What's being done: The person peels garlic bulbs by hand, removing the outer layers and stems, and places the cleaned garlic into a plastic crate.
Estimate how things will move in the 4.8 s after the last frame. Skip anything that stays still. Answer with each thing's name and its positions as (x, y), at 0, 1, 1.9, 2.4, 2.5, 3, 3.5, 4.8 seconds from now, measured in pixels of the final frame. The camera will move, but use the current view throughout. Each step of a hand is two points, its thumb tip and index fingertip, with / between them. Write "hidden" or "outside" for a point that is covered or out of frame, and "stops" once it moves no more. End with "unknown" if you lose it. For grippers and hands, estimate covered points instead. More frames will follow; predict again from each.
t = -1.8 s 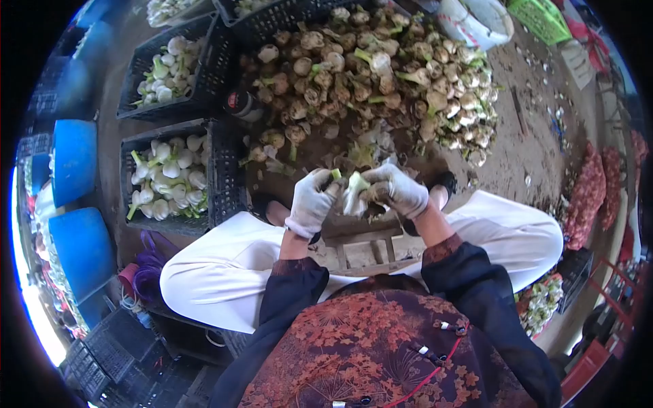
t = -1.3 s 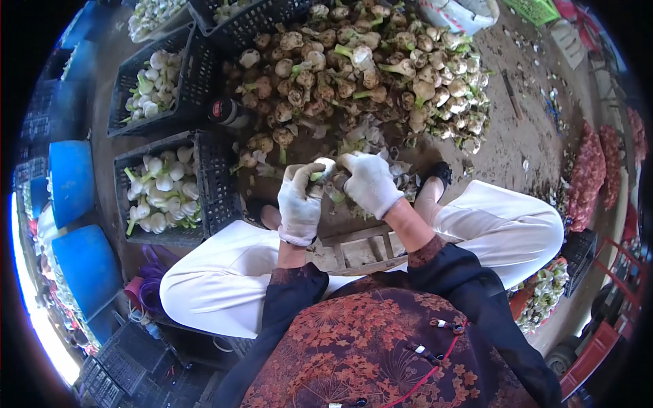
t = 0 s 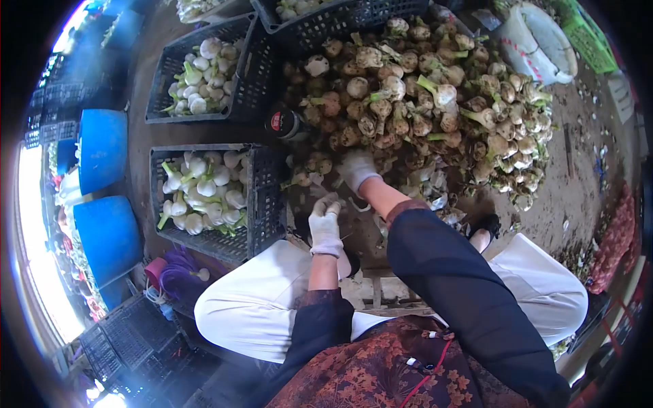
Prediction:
garlic bulb with green stem: hidden (400, 232) (396, 231) (413, 250) (393, 236) (372, 219) (371, 218) hidden
left hand: (336, 203)/(332, 193) (376, 212)/(398, 214) (379, 255)/(381, 245) (379, 270)/(395, 266) (367, 262)/(373, 258) (347, 239)/(357, 225) (351, 238)/(363, 230) (354, 212)/(356, 199)
right hand: (345, 170)/(344, 164) (418, 233)/(412, 224) (436, 219)/(436, 197) (460, 186)/(463, 183) (466, 190)/(470, 191) (442, 228)/(434, 223) (425, 224)/(415, 217) (443, 143)/(440, 139)

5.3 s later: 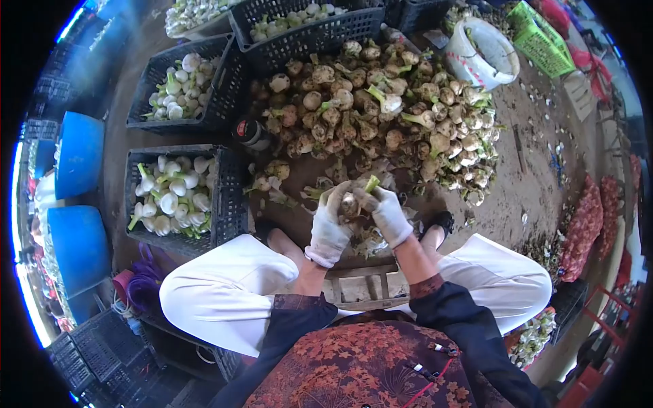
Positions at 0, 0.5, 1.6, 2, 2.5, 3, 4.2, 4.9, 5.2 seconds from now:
garlic bulb with green stem: (351, 203) (348, 216) (316, 191) hidden hidden hidden hidden hidden hidden
garlic bulb with green stem: hidden hidden hidden (393, 136) (353, 198) (348, 211) (357, 215) (359, 216) (300, 167)
left hand: (361, 219)/(346, 183) (334, 206)/(343, 197) (292, 189)/(297, 190) (310, 167)/(311, 149) (367, 209)/(349, 179) (343, 200)/(349, 194) (363, 227)/(358, 200) (337, 205)/(338, 202) (279, 163)/(291, 157)
right hand: (356, 191)/(353, 192) (366, 216)/(359, 211) (391, 201)/(388, 186) (388, 141)/(398, 129) (377, 190)/(375, 184) (377, 214)/(369, 208) (378, 221)/(376, 211) (430, 203)/(422, 197) (402, 203)/(398, 203)

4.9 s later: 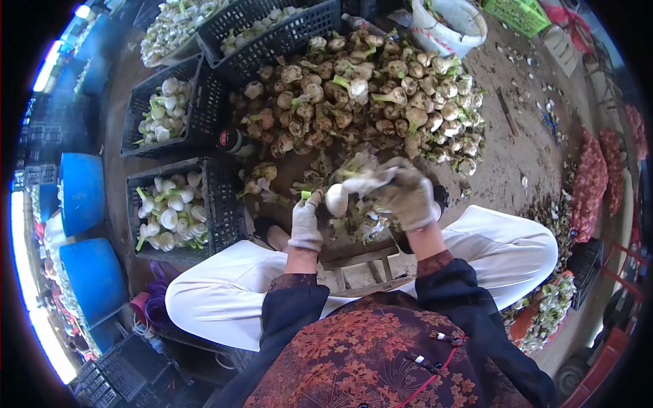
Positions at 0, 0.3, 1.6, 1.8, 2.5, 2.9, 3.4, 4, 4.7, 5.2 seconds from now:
garlic bulb with green stem: (336, 199) (276, 162) hidden hidden hidden hidden hidden hidden hidden hidden
large pale garlic bulb with green stem: (356, 89) (356, 89) (331, 194) (330, 195) (341, 196) (162, 189) hidden hidden hidden hidden
garlic bulb with green stem: hidden (413, 145) (413, 145) (413, 145) (413, 145) (418, 143) (359, 175) (326, 205) (332, 206) (349, 208)
left hand: (318, 193)/(320, 190) (255, 163)/(266, 155) (319, 191)/(320, 182) (304, 184)/(326, 180) (327, 213)/(327, 202) (179, 213)/(193, 191) (358, 201)/(339, 162) (330, 210)/(326, 186) (339, 213)/(326, 193) (338, 194)/(341, 195)
right hand: (399, 172)/(390, 168) (381, 180)/(379, 182) (345, 194)/(342, 189) (345, 205)/(338, 194) (381, 167)/(381, 162) (412, 145)/(418, 138) (375, 156)/(359, 166) (347, 201)/(339, 190) (361, 196)/(350, 184) (377, 178)/(366, 174)

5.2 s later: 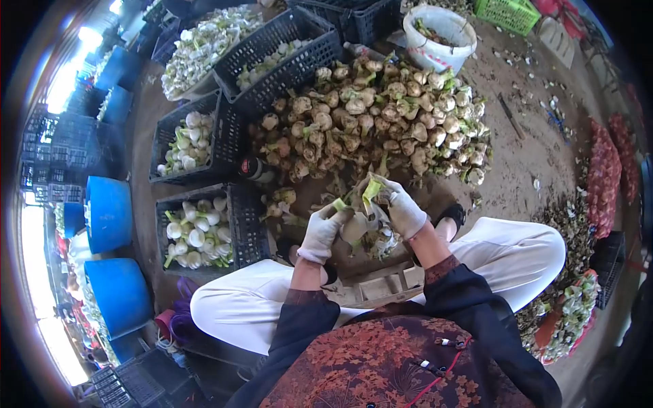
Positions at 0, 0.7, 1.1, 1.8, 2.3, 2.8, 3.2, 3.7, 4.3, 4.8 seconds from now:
garlic bulb with green stem: hidden (427, 155) (381, 188) (345, 222) (345, 228) (353, 230) (349, 230) (339, 214) (343, 205) (322, 203)
left hand: (344, 209)/(348, 210) (237, 223)/(239, 210) (369, 204)/(359, 183) (322, 209)/(348, 207) (322, 201)/(324, 198) (354, 230)/(353, 221) (349, 226)/(348, 218) (318, 218)/(317, 208) (325, 216)/(325, 207) (298, 211)/(301, 201)
right hand: (373, 191)/(363, 188) (417, 166)/(421, 162) (388, 196)/(391, 180) (362, 222)/(357, 215) (367, 233)/(356, 227) (374, 233)/(362, 229) (378, 214)/(369, 208) (401, 174)/(392, 170) (356, 209)/(355, 205) (402, 199)/(403, 196)

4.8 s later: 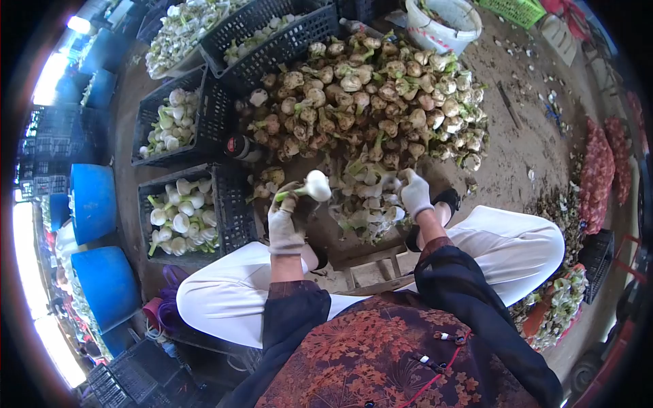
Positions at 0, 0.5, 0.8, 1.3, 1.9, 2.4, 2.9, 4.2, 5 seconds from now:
garlic bulb with green stem: (316, 186) (147, 169) hidden hidden hidden hidden hidden hidden hidden
garlic bulb with green stem: hidden hidden hidden (345, 179) (341, 208) (358, 209) (331, 178) hidden hidden
left hand: (290, 194)/(293, 183) (154, 198)/(159, 182) (226, 163)/(222, 155) (351, 196)/(337, 167) (311, 175)/(317, 175) (349, 207)/(351, 205) (312, 186)/(312, 180) (339, 193)/(339, 173) (353, 201)/(329, 184)
right hand: (399, 182)/(400, 179) (407, 169)/(408, 169) (402, 165)/(402, 161) (370, 164)/(362, 168) (363, 215)/(353, 209) (370, 188)/(368, 186) (356, 188)/(352, 175) (350, 190)/(345, 183) (351, 182)/(345, 191)

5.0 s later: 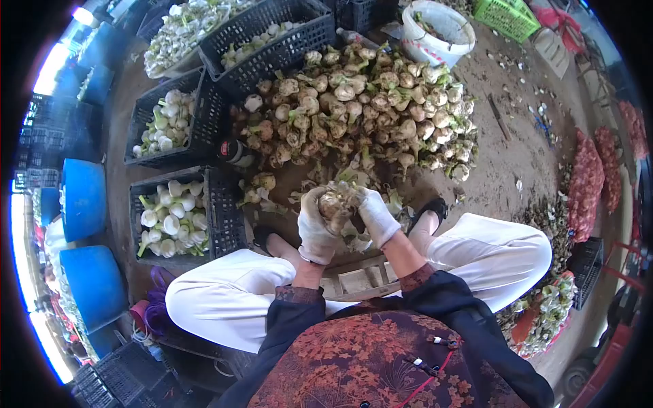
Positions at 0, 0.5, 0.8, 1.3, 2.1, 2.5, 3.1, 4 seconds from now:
garlic bulb with green stem: (335, 204) (329, 203) (323, 205) (325, 205) (328, 213) (330, 219) (335, 204) (342, 197)
left hand: (345, 206)/(321, 189) (339, 201)/(320, 190) (300, 188)/(322, 196) (330, 205)/(317, 190) (303, 196)/(324, 196) (313, 195)/(337, 202) (315, 189)/(319, 189) (326, 194)/(328, 195)
right hand: (343, 188)/(337, 197) (343, 195)/(338, 192) (345, 208)/(339, 199) (342, 201)/(338, 199) (352, 212)/(351, 200) (353, 210)/(346, 194) (362, 207)/(350, 201) (369, 187)/(358, 178)

